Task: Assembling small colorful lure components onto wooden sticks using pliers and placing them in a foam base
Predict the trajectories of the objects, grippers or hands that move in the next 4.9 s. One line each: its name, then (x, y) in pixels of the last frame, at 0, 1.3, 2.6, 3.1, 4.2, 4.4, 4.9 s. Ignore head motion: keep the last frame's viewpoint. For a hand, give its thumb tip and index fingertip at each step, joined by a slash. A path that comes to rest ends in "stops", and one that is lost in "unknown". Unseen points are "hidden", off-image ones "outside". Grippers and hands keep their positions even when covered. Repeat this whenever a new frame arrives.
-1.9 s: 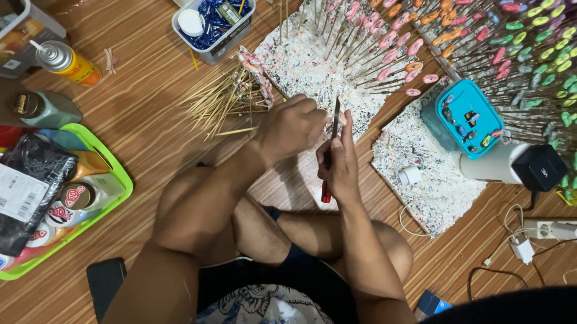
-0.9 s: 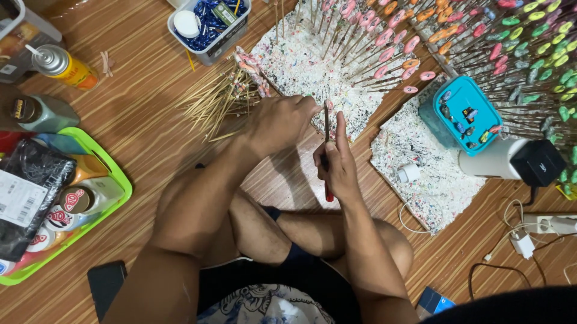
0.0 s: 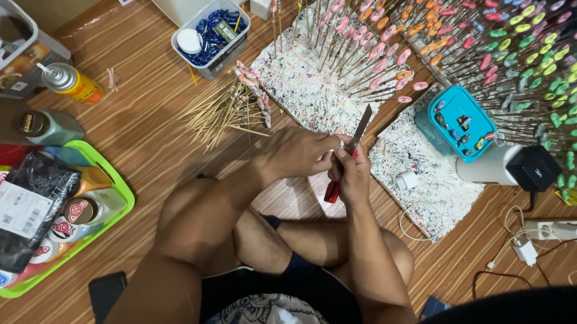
red-handled utility knife: (349, 153) (354, 152) (342, 158) (331, 159) (333, 158) (333, 159) (342, 159)
pale pink lure on a wooden stick: (341, 144) (340, 143) (339, 126) (333, 116) (340, 126) (341, 130) (326, 133)
left hand: (331, 154)/(334, 146) (332, 148)/(329, 143) (320, 131)/(322, 120) (315, 123)/(314, 118) (319, 134)/(318, 130) (320, 135)/(322, 129) (318, 137)/(315, 129)
right hand: (342, 150)/(340, 134) (352, 144)/(345, 145) (349, 150)/(347, 121) (336, 155)/(341, 125) (340, 151)/(346, 123) (341, 150)/(347, 122) (351, 146)/(349, 120)

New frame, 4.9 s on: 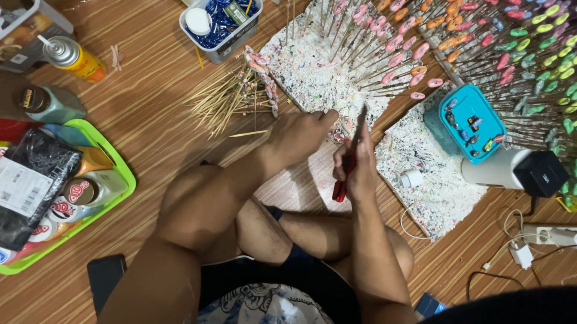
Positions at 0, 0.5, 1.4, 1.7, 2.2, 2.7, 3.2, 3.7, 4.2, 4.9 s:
red-handled utility knife: (352, 153) (365, 148) (366, 145) (366, 145) (375, 144) (400, 134) (413, 126) (436, 97) (430, 94) (483, 124)
pale pink lure on a wooden stick: (337, 126) (347, 140) (255, 62) (248, 56) (252, 54) hidden hidden hidden hidden hidden
pink lure on a wooden stick: (435, 83) (435, 83) (435, 83) (435, 83) (435, 83) (435, 83) (435, 83) (434, 78) (426, 73) (472, 96)
left hand: (328, 130)/(325, 122) (345, 144)/(348, 135) (242, 68)/(249, 62) (237, 69)/(243, 75) (241, 65)/(240, 64) (322, 113)/(331, 92) (324, 135)/(328, 110) (325, 133)/(333, 108) (324, 133)/(332, 110) (342, 115)/(346, 86)
right hand: (363, 141)/(361, 113) (361, 140)/(358, 128) (358, 135)/(355, 124) (359, 135)/(355, 124) (368, 136)/(369, 122) (391, 120)/(398, 110) (402, 113)/(410, 105) (420, 87)/(441, 73) (415, 88)/(439, 67) (473, 98)/(484, 97)

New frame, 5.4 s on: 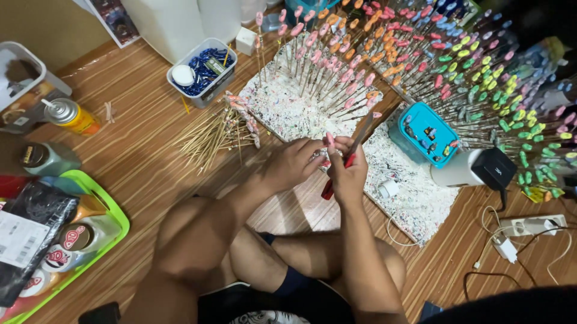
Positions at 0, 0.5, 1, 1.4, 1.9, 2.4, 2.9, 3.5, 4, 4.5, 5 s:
red-handled utility knife: (349, 156) (334, 172) (323, 180) (316, 180) (316, 181) (316, 180) (319, 172) (318, 171) (313, 172) stops
pink lure on a wooden stick: (330, 140) (322, 146) (313, 140) (315, 137) (313, 136) (315, 136) (324, 147) (324, 153) (319, 152) (316, 145) (311, 142)
left hand: (322, 158)/(324, 145) (314, 156)/(315, 148) (304, 148)/(306, 144) (303, 147)/(302, 144) (300, 146)/(297, 141) (301, 143)/(299, 144) (307, 157)/(304, 156) (304, 152)/(297, 158) (299, 149)/(295, 155) (297, 149)/(291, 152) (293, 147)/(287, 151)
right hand: (331, 147)/(339, 138) (341, 162)/(332, 146) (329, 172)/(330, 148) (321, 175)/(322, 149) (320, 175)/(320, 150) (320, 174)/(323, 149) (326, 160)/(331, 134) (323, 161)/(330, 137) (319, 162)/(326, 138) (316, 165)/(321, 141) (315, 166)/(321, 142)

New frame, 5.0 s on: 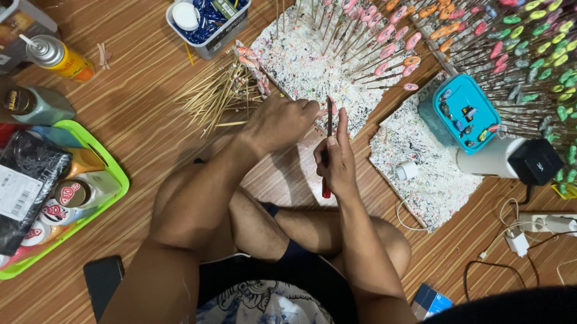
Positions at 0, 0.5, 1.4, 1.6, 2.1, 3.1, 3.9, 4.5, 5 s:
red-handled utility knife: (328, 147) (345, 140) (356, 138) (355, 138) (353, 137) (362, 138) (365, 136) (340, 147) (329, 146)
pink lure on a wooden stick: (333, 108) (338, 121) (345, 127) (345, 128) (346, 125) (346, 127) (346, 129) (332, 101) (332, 100)
left hand: (312, 113)/(305, 117) (332, 112)/(330, 121) (333, 143)/(337, 136) (335, 143)/(340, 136) (334, 130)/(338, 121) (337, 134)/(330, 136) (335, 134)/(334, 120) (318, 109)/(311, 104) (315, 108)/(310, 106)
right hand: (335, 138)/(345, 110) (349, 130)/(347, 108) (353, 132)/(350, 121) (353, 131)/(348, 121) (354, 129)/(345, 128) (354, 131)/(354, 123) (356, 126)/(354, 122) (344, 141)/(350, 107) (335, 141)/(337, 110)

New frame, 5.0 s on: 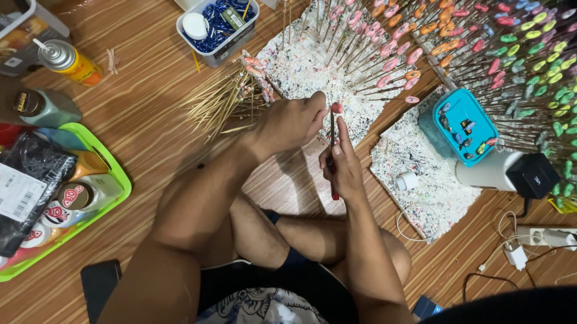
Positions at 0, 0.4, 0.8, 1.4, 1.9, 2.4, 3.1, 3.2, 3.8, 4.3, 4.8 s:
red-handled utility knife: (333, 153) (332, 154) (339, 151) (342, 151) (357, 147) (368, 145) (368, 143) (363, 145) (357, 141) (357, 141) (374, 138)
pink lure on a wooden stick: (336, 108) (338, 112) (349, 129) (338, 126) (343, 133) (342, 147) (342, 146) (340, 146) (281, 98) hidden hidden
left hand: (320, 116)/(314, 113) (320, 119)/(318, 117) (328, 136)/(328, 129) (325, 132)/(321, 126) (332, 144)/(328, 134) (336, 144)/(335, 135) (330, 141)/(334, 128) (327, 140)/(334, 128) (263, 104)/(265, 108) (256, 104)/(256, 108) (273, 108)/(272, 106)
right hand: (338, 148)/(341, 118) (339, 146)/(341, 116) (347, 141)/(355, 114) (351, 137)/(351, 113) (352, 138)/(348, 131) (363, 136)/(358, 127) (358, 136)/(356, 127) (355, 136)/(353, 127) (339, 140)/(352, 119) (339, 140)/(354, 119) (359, 131)/(374, 114)

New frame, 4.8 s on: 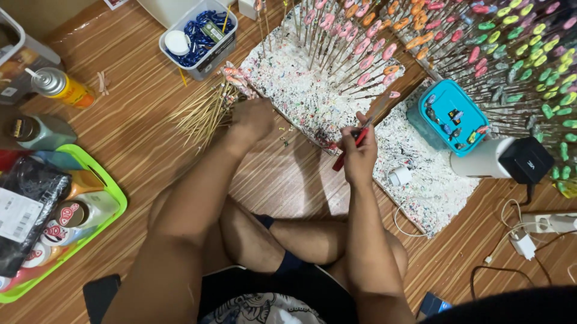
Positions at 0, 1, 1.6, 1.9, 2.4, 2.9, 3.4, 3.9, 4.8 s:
red-handled utility knife: (360, 137) (363, 102) (376, 104) (371, 116) (363, 134) (365, 139) (354, 139) (326, 154) (322, 152)
pink lure on a wooden stick: hidden (366, 77) (370, 80) (348, 94) (340, 122) (343, 120) (332, 121) (322, 108) (321, 101)
left hand: (261, 116)/(262, 114) (305, 136)/(301, 109) (308, 134)/(301, 115) (328, 112)/(334, 100) (330, 138)/(330, 129) (325, 135)/(331, 121) (316, 127)/(326, 120) (310, 118)/(314, 110) (307, 111)/(307, 106)
right hand: (345, 131)/(358, 113) (349, 99)/(359, 82) (360, 98)/(371, 81) (352, 110)/(355, 100) (345, 131)/(353, 121) (348, 131)/(355, 117) (345, 133)/(344, 117) (331, 146)/(336, 117) (328, 146)/(331, 118)

